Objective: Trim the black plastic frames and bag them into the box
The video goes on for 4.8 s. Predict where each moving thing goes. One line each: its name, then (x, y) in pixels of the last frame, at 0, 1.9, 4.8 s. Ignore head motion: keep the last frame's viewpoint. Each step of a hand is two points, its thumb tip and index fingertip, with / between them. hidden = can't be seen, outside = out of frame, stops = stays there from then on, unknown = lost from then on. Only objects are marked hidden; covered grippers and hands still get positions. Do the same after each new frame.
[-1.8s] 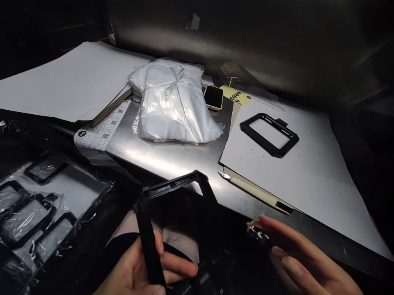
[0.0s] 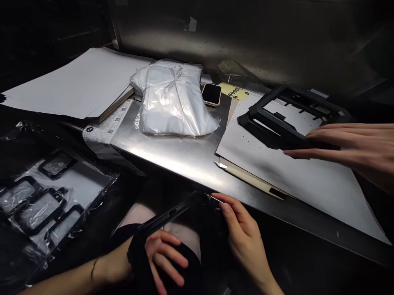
left hand: (161, 231)/(188, 244) outside/(177, 245) (146, 282)/(177, 242)

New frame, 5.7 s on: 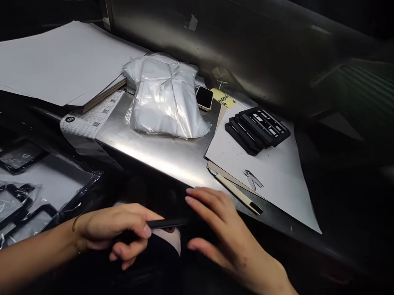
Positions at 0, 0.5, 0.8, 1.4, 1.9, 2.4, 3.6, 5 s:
black plastic frame: (166, 225) (158, 219) (155, 225) (152, 215) (155, 213) (157, 216) (162, 222) (159, 223)
cream utility knife: (236, 192) (227, 185) (231, 189) (214, 233) (213, 220) (217, 220) (221, 233) (212, 242)
left hand: (148, 229)/(171, 236) (153, 197)/(138, 213) (148, 200)/(133, 230) (146, 225)/(163, 202) (150, 226)/(167, 205) (153, 225)/(169, 205) (159, 232)/(175, 211) (157, 234)/(172, 213)
right hand: (200, 221)/(195, 207) (221, 186)/(222, 180) (225, 190)/(222, 187) (198, 237)/(180, 213) (194, 221)/(177, 206) (199, 225)/(181, 209) (206, 245)/(180, 222) (208, 244)/(183, 227)

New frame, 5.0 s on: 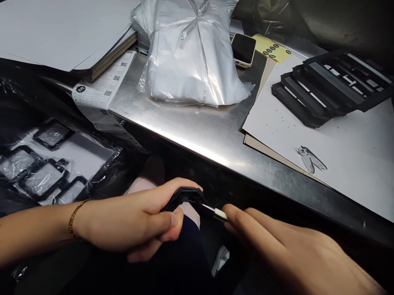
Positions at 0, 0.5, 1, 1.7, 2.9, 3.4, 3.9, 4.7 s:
black plastic frame: (186, 203) (185, 201) (184, 198) (184, 199) (183, 197) (178, 188) (175, 188) (165, 219)
cream utility knife: (265, 236) (245, 231) (260, 226) (270, 222) (287, 156) (274, 161) stops
left hand: (184, 216)/(201, 194) (180, 213)/(197, 189) (182, 210)/(197, 185) (184, 209)/(200, 186) (176, 207)/(195, 184) (178, 200)/(188, 195) (175, 200)/(187, 187) (158, 188)/(167, 172)
right hand: (253, 235)/(217, 211) (225, 212)/(221, 233) (252, 231)/(218, 195) (254, 222)/(213, 196) (263, 148)/(255, 140) (188, 187)/(184, 188) (181, 186)/(178, 187) (214, 231)/(203, 229)

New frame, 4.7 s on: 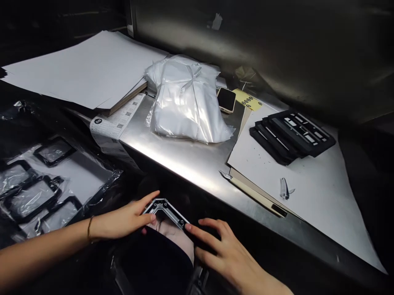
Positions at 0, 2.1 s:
black plastic frame: (161, 246) (166, 262)
left hand: (157, 214)/(165, 197) (159, 236)/(147, 250)
right hand: (206, 260)/(196, 259) (154, 245)/(156, 243)

